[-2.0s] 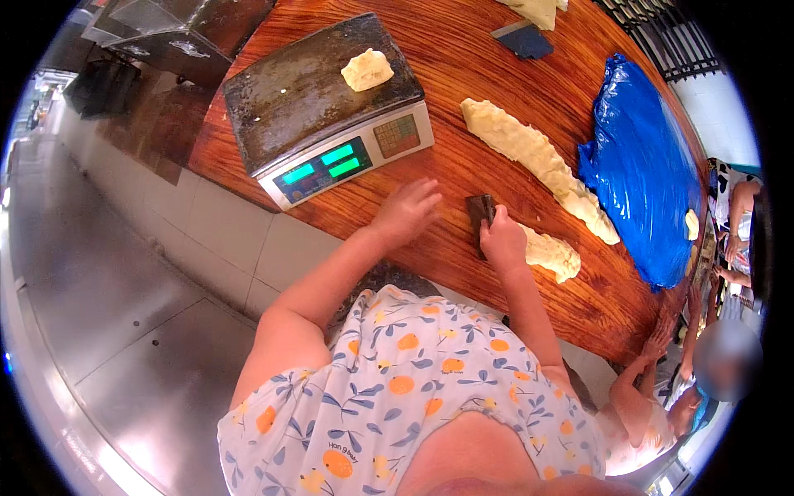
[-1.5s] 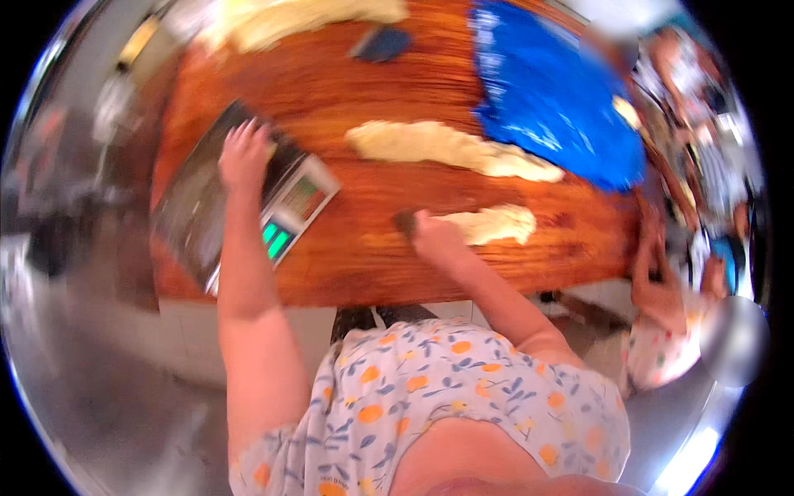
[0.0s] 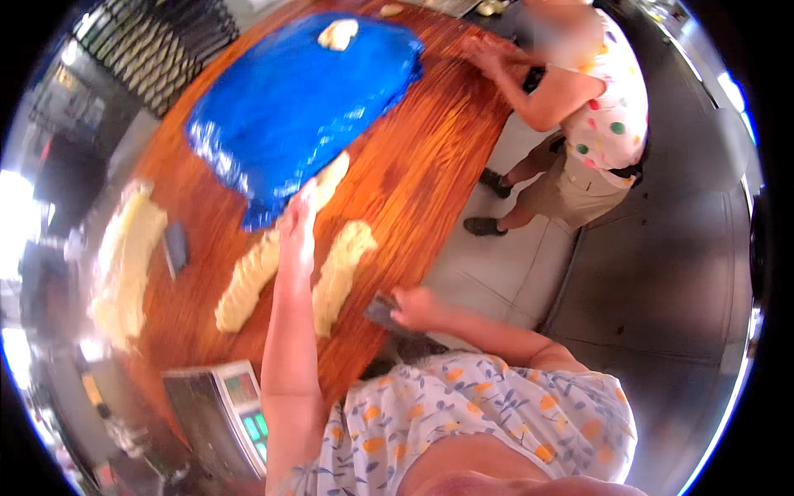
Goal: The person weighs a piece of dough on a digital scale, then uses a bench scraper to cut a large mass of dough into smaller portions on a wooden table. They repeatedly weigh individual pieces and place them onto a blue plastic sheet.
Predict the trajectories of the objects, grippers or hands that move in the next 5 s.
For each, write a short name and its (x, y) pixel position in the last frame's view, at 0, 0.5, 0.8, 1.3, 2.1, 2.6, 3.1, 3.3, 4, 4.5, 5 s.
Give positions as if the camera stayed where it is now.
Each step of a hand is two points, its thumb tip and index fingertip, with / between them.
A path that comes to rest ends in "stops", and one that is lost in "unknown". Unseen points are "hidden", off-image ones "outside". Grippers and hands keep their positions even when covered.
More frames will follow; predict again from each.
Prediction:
metal bench scraper: (385, 312) (336, 291) (313, 302) (303, 315) (321, 307) (326, 310) (268, 339) (262, 344) (290, 337) (296, 335) (273, 338)
small dough portion: hidden (324, 310) (327, 319) (308, 336) (195, 409) stops
long dough strip: (268, 254) (268, 254) (268, 254) (268, 254) (272, 246) (259, 267) (257, 272) (256, 271) (244, 289) stops
left hand: (304, 194)/(310, 182) (334, 320)/(299, 304) (341, 323)/(312, 311) (317, 337)/(294, 331) (244, 306)/(219, 290) (279, 334)/(253, 329) (280, 343)/(269, 344) (275, 344)/(266, 344) (254, 379)/(241, 379) (265, 379)/(251, 375) (259, 361)/(252, 357)
right hand: (394, 314)/(400, 299) (341, 290)/(347, 274) (323, 302)/(325, 289) (316, 311)/(314, 303) (328, 308)/(322, 295) (325, 309)/(319, 296) (279, 333)/(272, 326) (272, 336)/(265, 331) (304, 333)/(296, 329) (307, 334)/(297, 327) (277, 337)/(273, 325)

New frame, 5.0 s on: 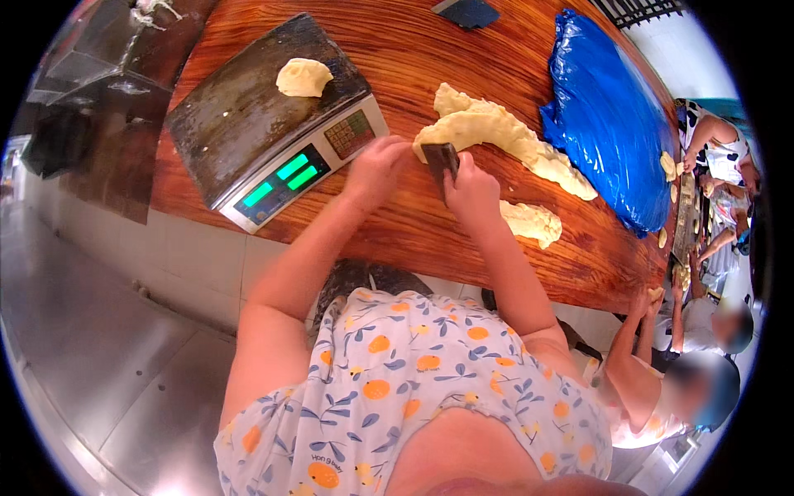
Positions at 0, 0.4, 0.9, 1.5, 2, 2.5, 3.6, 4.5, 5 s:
metal bench scraper: (440, 166) (424, 145) (429, 180) (426, 180) (430, 182) (434, 194) (422, 169) (469, 208) (464, 217)
small dough portion: (304, 77) (304, 77) (304, 77) (304, 77) (304, 77) (306, 74) (312, 73) (300, 51) (296, 78)
left hand: (404, 154)/(407, 143) (418, 155)/(416, 145) (296, 69)/(290, 68) (363, 193)/(367, 184) (353, 158)/(343, 131) (288, 68)/(275, 44) (354, 223)/(370, 206) (314, 53)/(308, 44) (310, 105)/(307, 66)
right hand: (446, 172)/(459, 164) (435, 158)/(441, 151) (439, 189)/(447, 179) (434, 189)/(444, 177) (440, 191)/(448, 181) (437, 191)/(450, 180) (424, 159)/(434, 146) (475, 207)/(493, 193) (470, 214)/(480, 210)

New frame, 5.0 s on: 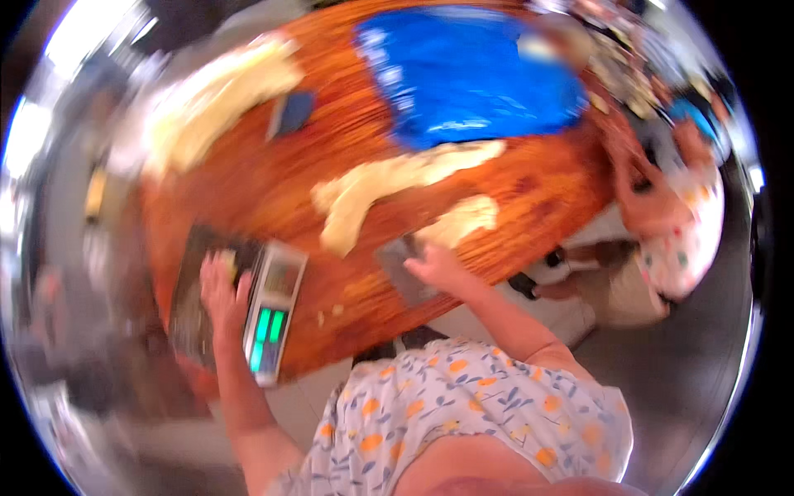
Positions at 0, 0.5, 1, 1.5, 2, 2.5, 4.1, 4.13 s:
metal bench scraper: (407, 268) (362, 280) (352, 285) (323, 280) (242, 280) (209, 282) (437, 289) (442, 291)
small dough portion: (226, 264) (226, 268) (226, 268) (226, 268) (226, 268) hidden (378, 234) (399, 219)
left hand: (246, 277)/(224, 253) (339, 325)/(331, 317) (292, 324)/(285, 320) (207, 353)/(202, 349) (219, 308)/(210, 305) (223, 291)/(220, 290) (365, 211)/(380, 211) (382, 191)/(400, 193)
right hand: (407, 264)/(418, 251) (357, 273)/(356, 261) (349, 279)/(351, 262) (319, 275)/(321, 257) (245, 278)/(240, 253) (223, 278)/(219, 270) (443, 295)/(450, 280) (448, 296)/(455, 281)

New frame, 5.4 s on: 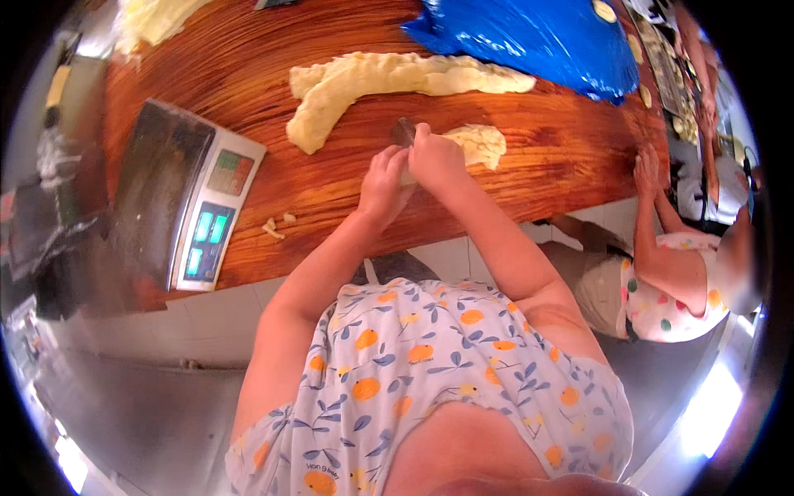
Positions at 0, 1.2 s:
metal bench scraper: (403, 134) (375, 163)
small dough portion: (407, 174) (161, 165)
left hand: (412, 185)/(406, 151) (275, 234)/(271, 222)
right hand: (416, 151)/(424, 141) (377, 164)/(383, 148)

